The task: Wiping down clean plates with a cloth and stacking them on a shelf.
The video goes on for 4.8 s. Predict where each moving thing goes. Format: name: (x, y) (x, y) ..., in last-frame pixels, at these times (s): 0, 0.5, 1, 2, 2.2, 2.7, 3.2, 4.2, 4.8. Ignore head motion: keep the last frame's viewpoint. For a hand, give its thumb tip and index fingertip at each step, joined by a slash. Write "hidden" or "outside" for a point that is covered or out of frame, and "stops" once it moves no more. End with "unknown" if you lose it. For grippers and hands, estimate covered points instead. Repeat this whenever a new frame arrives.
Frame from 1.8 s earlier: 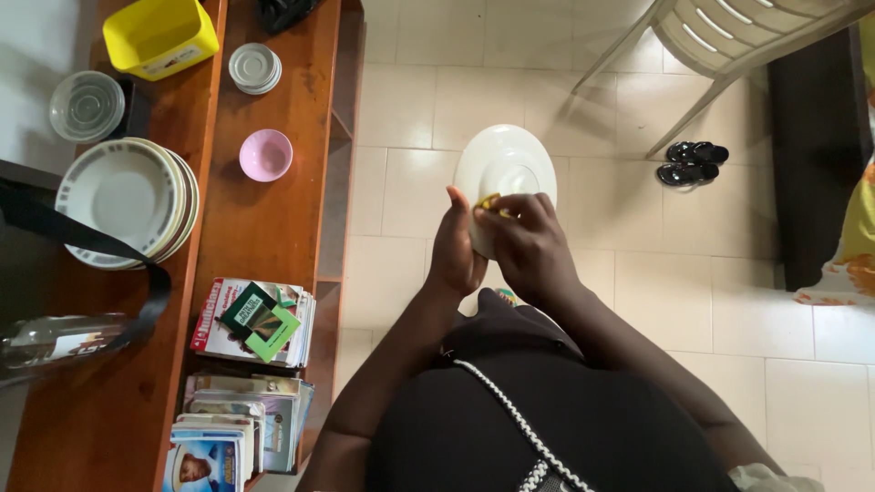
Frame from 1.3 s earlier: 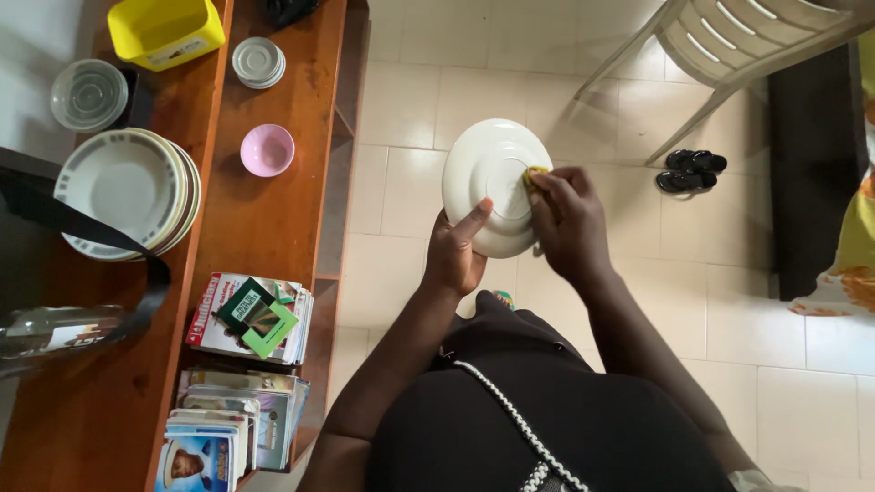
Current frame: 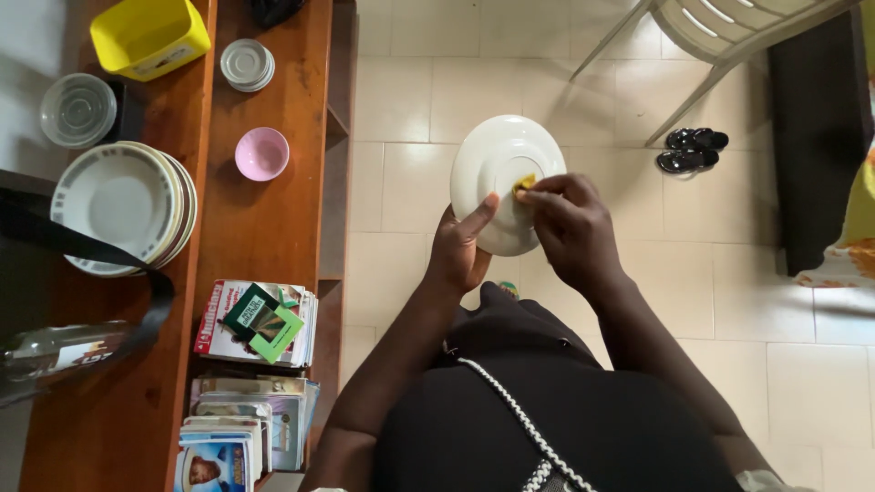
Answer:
white plate with blue floral rim: (507, 184) (522, 196) (495, 178) (529, 198) (526, 224) (544, 213) (562, 203) (538, 217) (525, 209)
yellow and grey patterned cloth: (525, 186) (551, 172) (530, 220) (513, 202) (533, 210) (571, 224) (588, 228) (664, 223) (539, 204)
left hand: (489, 197)/(501, 179) (517, 217)/(525, 203) (490, 199)/(498, 183) (516, 242)/(522, 228) (535, 253)/(539, 239) (539, 253)/(543, 225) (546, 245)/(539, 209) (473, 195)/(520, 188) (479, 195)/(523, 189)
right hand: (535, 217)/(518, 200) (549, 188)/(549, 166) (526, 215)/(530, 205) (509, 229)/(502, 214) (539, 199)/(529, 184) (598, 161)/(581, 163) (615, 176)/(578, 167) (741, 169)/(682, 194) (532, 223)/(547, 195)

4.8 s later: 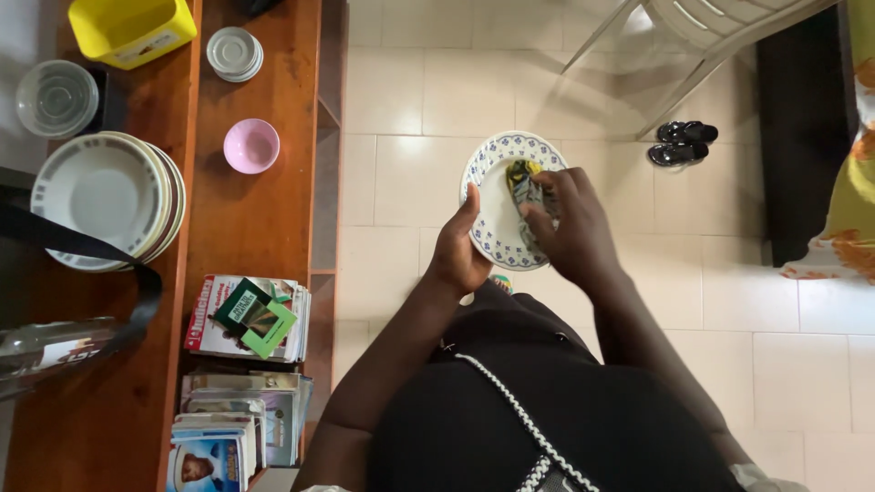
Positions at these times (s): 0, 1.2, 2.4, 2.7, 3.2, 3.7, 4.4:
white plate with blue floral rim: (514, 200) (528, 222) (524, 211) (509, 222) (496, 185) (475, 178) (515, 194)
yellow and grey patterned cloth: (528, 194) (477, 201) (481, 216) (510, 158) (527, 171) (469, 240) (484, 207)
left hand: (467, 187)/(511, 180) (448, 196)/(514, 191) (452, 190)/(514, 192) (480, 203)/(509, 194) (442, 185)/(476, 168) (416, 183)/(458, 161) (450, 188)/(504, 180)
right hand: (521, 213)/(535, 184) (491, 223)/(484, 197) (486, 229)/(476, 207) (514, 172)/(515, 149) (541, 183)/(540, 163) (475, 251)/(470, 229) (492, 215)/(489, 190)

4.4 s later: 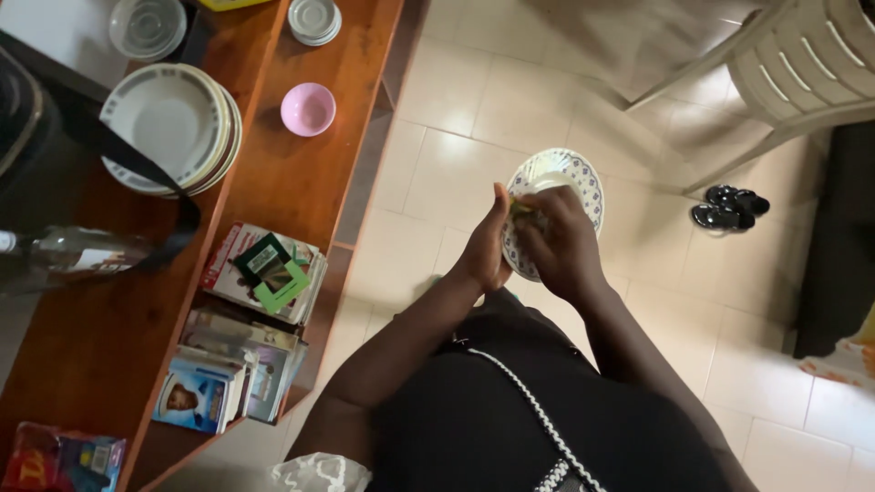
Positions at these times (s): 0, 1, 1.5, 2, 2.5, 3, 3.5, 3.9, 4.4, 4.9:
white plate with blue floral rim: (552, 209) (556, 221) (551, 221) (567, 237) (565, 213) (525, 176) (479, 159) (436, 134) (440, 94) (484, 58)
yellow and grey patterned cloth: (522, 213) (549, 199) (530, 259) (567, 270) (582, 241) (477, 180) (502, 109) (486, 153) (489, 98) (504, 127)
left hand: (491, 188)/(545, 193) (496, 197)/(548, 189) (489, 206)/(539, 204) (519, 198)/(564, 206) (519, 176)/(561, 184) (453, 149)/(514, 164) (437, 126)/(482, 136) (388, 119)/(430, 117) (383, 86)/(427, 81) (435, 63)/(461, 52)
right hand: (527, 223)/(531, 198) (556, 207)/(560, 184) (544, 272)/(525, 254) (575, 286)/(566, 281) (591, 260)/(588, 235) (475, 192)/(470, 170) (496, 116)/(506, 94) (485, 146)/(493, 131) (488, 100)/(490, 82) (500, 129)/(498, 113)

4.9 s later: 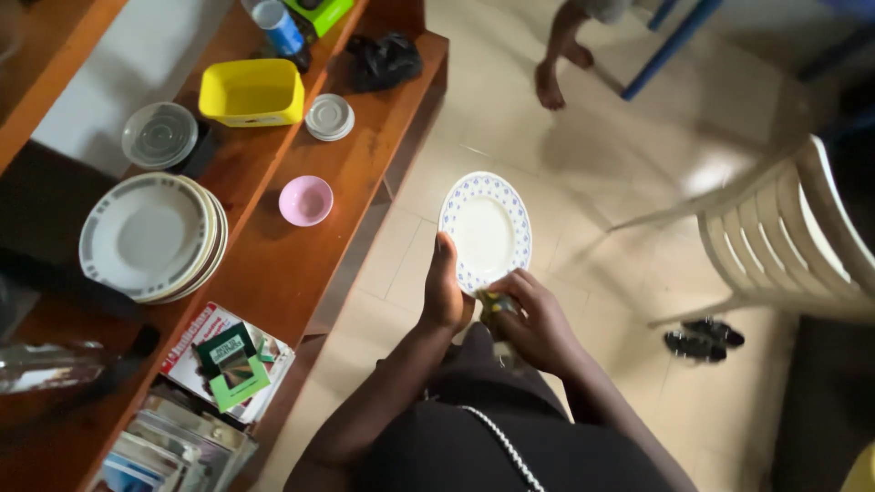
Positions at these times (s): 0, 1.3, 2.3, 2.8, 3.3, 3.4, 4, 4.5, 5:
white plate with blue floral rim: (485, 234) (441, 198) (312, 296) (268, 221) (256, 142) (257, 133) (279, 103) (269, 124) outside
yellow and grey patterned cloth: (498, 310) (529, 229) (336, 54) (333, 10) (387, 1) (391, 13) (383, 33) (362, 68) (433, 277)
stack of small blue-patterned bowls: hidden (221, 20) (211, 92) (226, 35) outside (284, 14) (278, 41) (234, 85) outside
left hand: (436, 238)/(463, 217) (401, 226)/(404, 200) (293, 410)/(276, 367) (222, 342)/(210, 299) (232, 184)/(234, 203) (246, 168)/(216, 198) (330, 142)/(217, 153) (307, 157)/(191, 189) (396, 394)/(405, 383)
right hand: (493, 312)/(493, 293) (499, 185)/(491, 178) (244, 52)/(236, 16) outside outside outside (309, 1)/outside (266, 37)/(267, 23) (386, 297)/(385, 293)

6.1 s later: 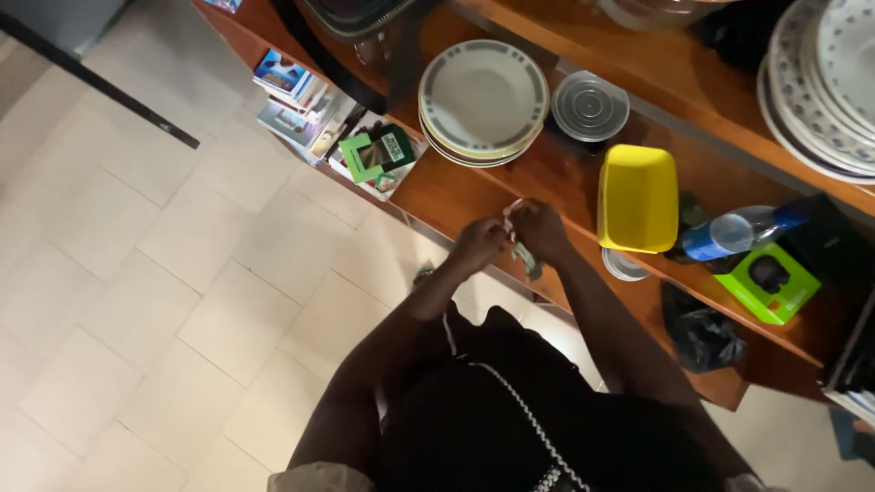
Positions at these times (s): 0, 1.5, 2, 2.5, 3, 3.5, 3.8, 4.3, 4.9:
yellow and grey patterned cloth: (525, 256) (548, 202) (554, 227) (516, 470) (407, 397) (340, 485) (256, 365) (223, 337) (125, 380)
white deep plate with grey geometric rim: (483, 96) (509, 118) (492, 238) (493, 366) (462, 431) (392, 397) (338, 369) (303, 337) (243, 326)
left hand: (505, 228)/(505, 236) (480, 161)/(486, 145) (463, 299)/(431, 262) (459, 428)/(473, 390) (480, 475)/(453, 449) (421, 437)/(392, 414) (371, 405)/(351, 389) (287, 404)/(303, 362) (283, 367)/(265, 353)
right hand: (513, 217)/(508, 219) (532, 190)/(526, 176) (542, 224)/(557, 173) (535, 455)/(498, 458) (421, 393)/(390, 383) (354, 476)/(314, 489) (259, 361)/(241, 366) (221, 335)/(215, 335) (132, 375)/(110, 385)

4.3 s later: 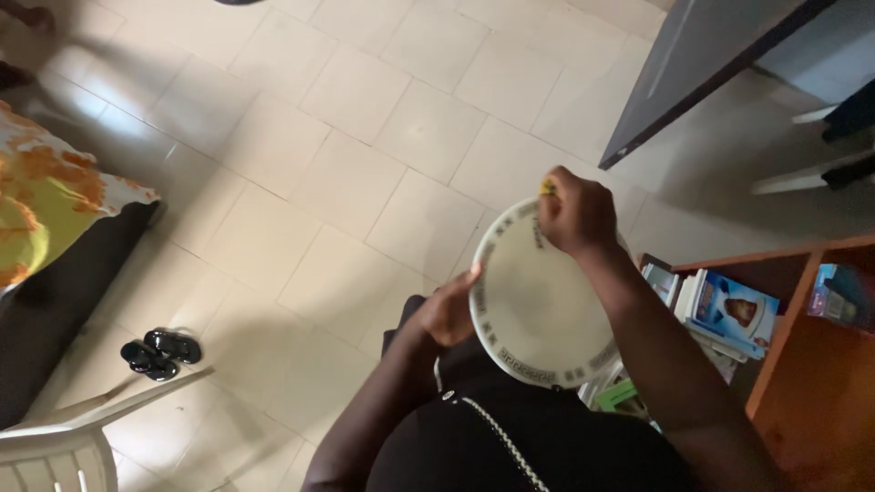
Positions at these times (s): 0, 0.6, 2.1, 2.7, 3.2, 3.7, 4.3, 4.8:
yellow and grey patterned cloth: (547, 191) (519, 110) (490, 82) (554, 68) (522, 104) (454, 56) (524, 158) (454, 45)
white deep plate with grey geometric rim: (550, 292) (557, 212) (528, 72) (495, 89) (493, 82) (507, 95) (477, 129) (505, 102)
left hand: (475, 269)/(509, 268) (503, 246)/(517, 222) (500, 138)/(507, 104) (488, 180)/(473, 130) (491, 169)/(487, 114) (504, 157)/(488, 128) (470, 196)/(463, 154) (499, 166)/(485, 134)
right hand: (550, 190)/(550, 183) (524, 116)/(517, 97) (507, 74)/(490, 70) (550, 41)/(526, 42) (559, 104)/(534, 97) (476, 48)/(468, 53) (549, 139)/(520, 155) (469, 50)/(444, 30)

